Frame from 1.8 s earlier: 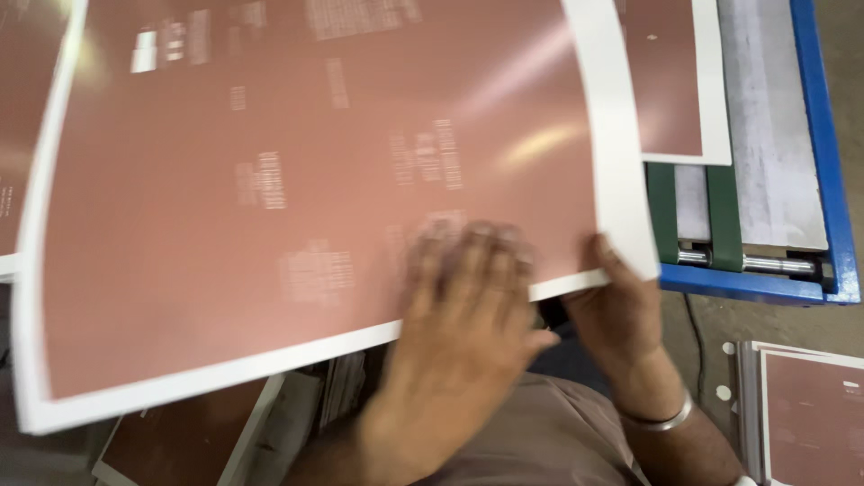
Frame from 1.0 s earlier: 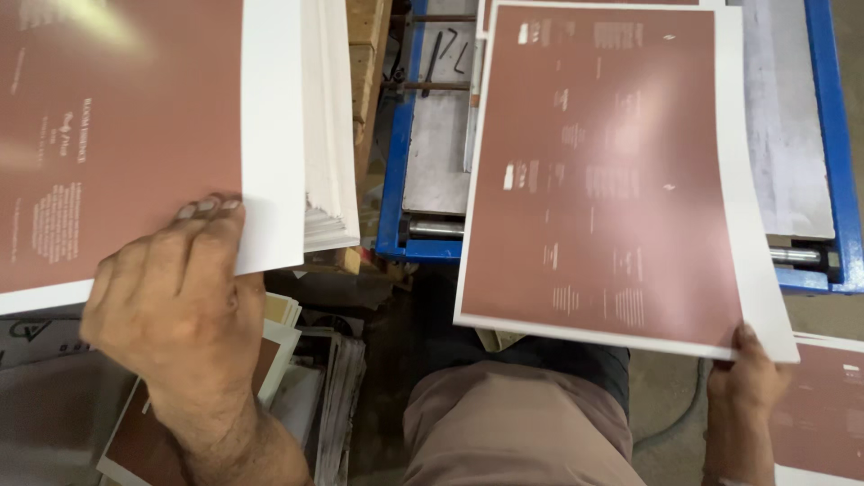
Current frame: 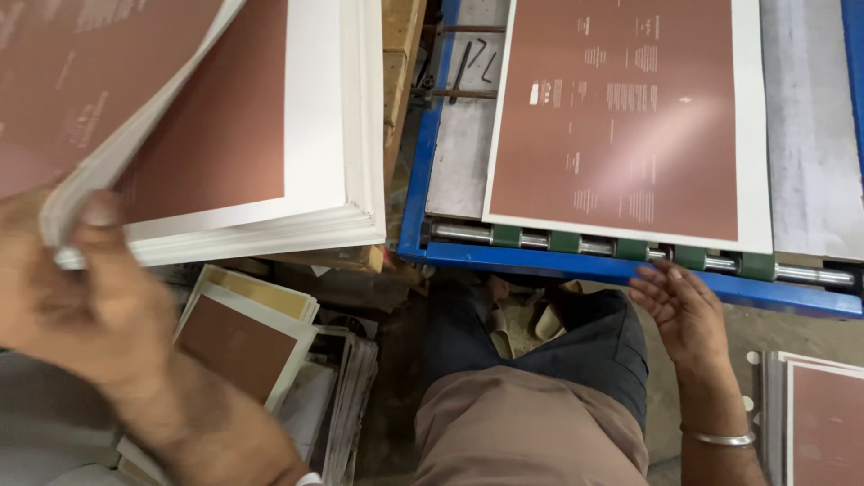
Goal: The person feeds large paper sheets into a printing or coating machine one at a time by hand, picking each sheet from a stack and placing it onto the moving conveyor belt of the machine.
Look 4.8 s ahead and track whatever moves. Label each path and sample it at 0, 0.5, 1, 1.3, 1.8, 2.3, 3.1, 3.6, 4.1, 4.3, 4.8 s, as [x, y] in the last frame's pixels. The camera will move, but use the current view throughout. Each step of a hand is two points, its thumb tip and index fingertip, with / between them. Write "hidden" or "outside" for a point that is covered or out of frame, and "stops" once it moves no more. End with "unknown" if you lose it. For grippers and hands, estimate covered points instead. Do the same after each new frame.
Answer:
brown printed sheet with white border: [74, 68] [377, 125] [615, 116] [608, 177] [621, 149] [613, 86] [613, 86] [613, 86] [613, 86] hidden hidden
brown printed sheet with white border: [229, 135] [229, 135] [123, 81] [135, 69] [155, 59] [132, 73] [367, 94] [604, 127] [616, 138] [631, 104] [717, 32]
brown printed sheet with white border: hidden hidden hidden hidden hidden hidden [59, 90] [131, 59] [167, 48] [177, 45] [165, 29]
left hand: [145, 201]/[143, 190] [572, 352]/[538, 279] [291, 208]/[261, 165] [270, 194]/[261, 182] [264, 216]/[264, 217] [260, 233]/[240, 195] [517, 389]/[491, 311] [291, 196]/[280, 170] [258, 212]/[268, 212] [263, 209]/[275, 212] [206, 210]/[184, 192]
right hand: [677, 268]/[656, 258] [643, 232]/[625, 221] [747, 266]/[764, 252] [734, 343]/[750, 331] [741, 302]/[753, 301] [697, 278]/[688, 273] [667, 211]/[669, 195] [733, 271]/[747, 263] [729, 323]/[744, 319] [729, 264]/[745, 258] [665, 243]/[653, 237]

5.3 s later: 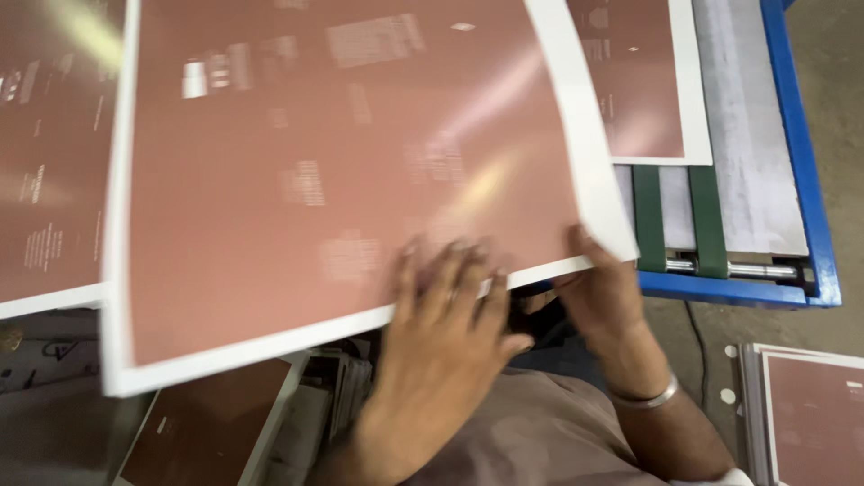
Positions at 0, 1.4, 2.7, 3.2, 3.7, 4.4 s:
brown printed sheet with white border: [351, 149] [580, 138] hidden [561, 11] hidden hidden
brown printed sheet with white border: [54, 142] [135, 116] [555, 108] [585, 189] [579, 144] [614, 72]
brown printed sheet with white border: hidden hidden [114, 129] [155, 108] [157, 116] [292, 162]
left hand: [521, 340]/[492, 270] [253, 249]/[243, 245] [307, 256]/[273, 219] [291, 249]/[258, 222] [294, 246]/[262, 243] [527, 294]/[508, 243]
right hand: [585, 231]/[574, 218] [690, 249]/[699, 240] [691, 227]/[707, 212] [711, 327]/[722, 322] [690, 264]/[694, 256] [570, 280]/[544, 246]

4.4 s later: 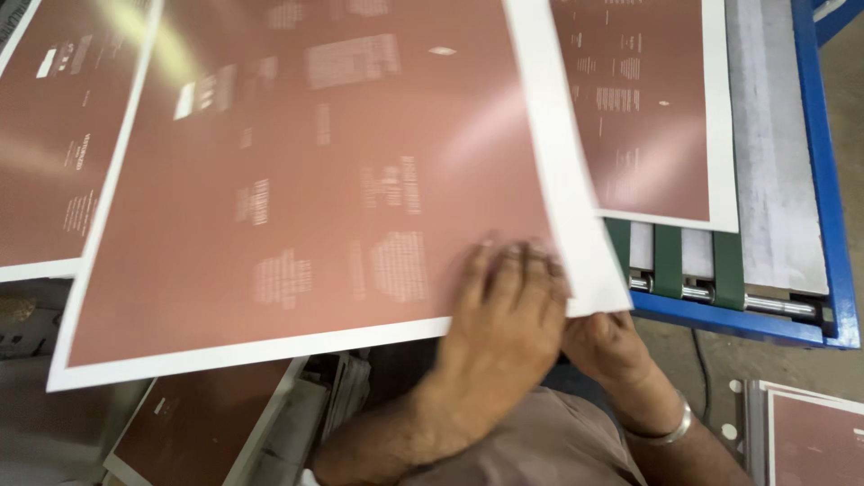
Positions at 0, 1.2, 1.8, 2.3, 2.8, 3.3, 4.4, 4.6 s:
brown printed sheet with white border: [337, 155] [604, 213] [613, 143] [632, 88] [632, 88] [632, 88] hidden hidden
brown printed sheet with white border: [57, 128] [180, 104] [177, 122] [346, 158] [564, 146] [596, 186] [578, 96] [578, 96]
brown printed sheet with white border: hidden hidden hidden [47, 162] [47, 162] [169, 112] [124, 132] [139, 153]
left hand: [542, 308]/[528, 255] [263, 220]/[257, 210] [302, 266]/[288, 236] [511, 282]/[503, 233] [358, 263]/[328, 216] [305, 230]/[293, 207] [230, 242]/[220, 211] [271, 237]/[257, 206]
right hand: [586, 298]/[561, 262] [729, 373]/[742, 362] [702, 275]/[703, 268] [619, 291]/[585, 256] [713, 246]/[726, 228] [731, 330]/[738, 319] [620, 266]/[603, 258] [587, 261]/[557, 242]

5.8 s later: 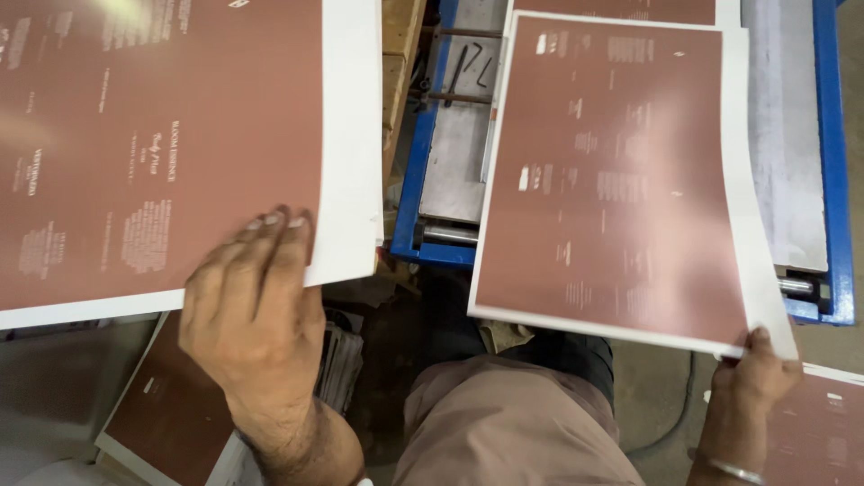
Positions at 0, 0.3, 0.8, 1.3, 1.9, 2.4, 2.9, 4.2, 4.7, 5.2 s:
brown printed sheet with white border: [621, 178] [626, 172] [645, 13] [645, 13] [645, 13] [645, 13] hidden hidden hidden hidden
brown printed sheet with white border: [162, 121] [165, 122] [109, 161] [390, 133] [637, 140] [619, 200] [626, 140] hidden [660, 16] hidden
brown printed sheet with white border: hidden hidden hidden outside outside [144, 93] [173, 92] [620, 134] [627, 206] [621, 125]
brown printed sheet with white border: hidden hidden hidden hidden hidden hidden hidden [152, 83] [179, 74] [128, 77]
left hand: [310, 238]/[296, 219] [284, 243]/[273, 221] [252, 274]/[256, 236] [606, 339]/[577, 253] [332, 197]/[291, 155] [262, 196]/[256, 197] [286, 217]/[280, 218] [315, 230]/[270, 188] [261, 218]/[256, 202] [253, 204]/[231, 181]
right hand: [762, 328]/[773, 317] [756, 320]/[764, 307] [674, 258]/[661, 255] [643, 265]/[613, 229] [754, 272]/[772, 256] [731, 353]/[745, 344] [695, 274]/[693, 267] [724, 267]/[739, 256] [739, 361]/[754, 350] [719, 268]/[714, 264]

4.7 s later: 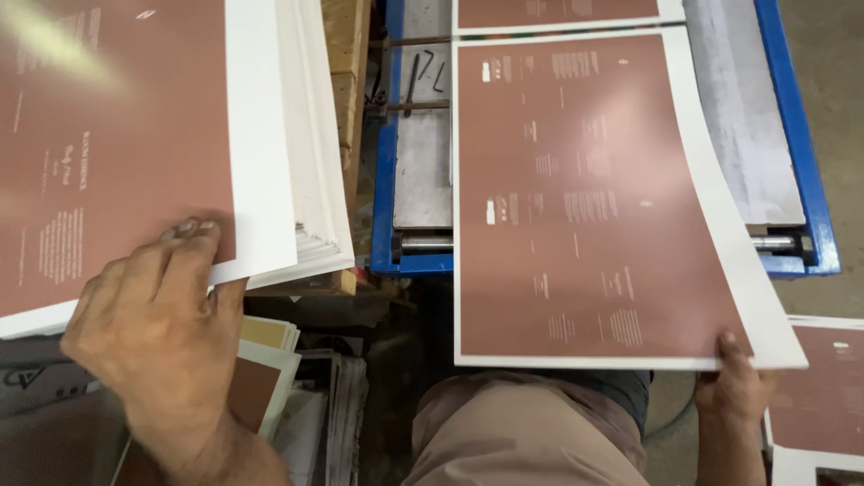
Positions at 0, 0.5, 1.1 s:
brown printed sheet with white border: [594, 196] [577, 118] [650, 90]
brown printed sheet with white border: [108, 128] [50, 138] [367, 166]
left hand: [213, 255]/[203, 240] [197, 243]/[172, 224] [581, 377]/[571, 356]
right hand: [728, 335]/[742, 322] [695, 245]/[691, 241] [601, 254]/[581, 263]

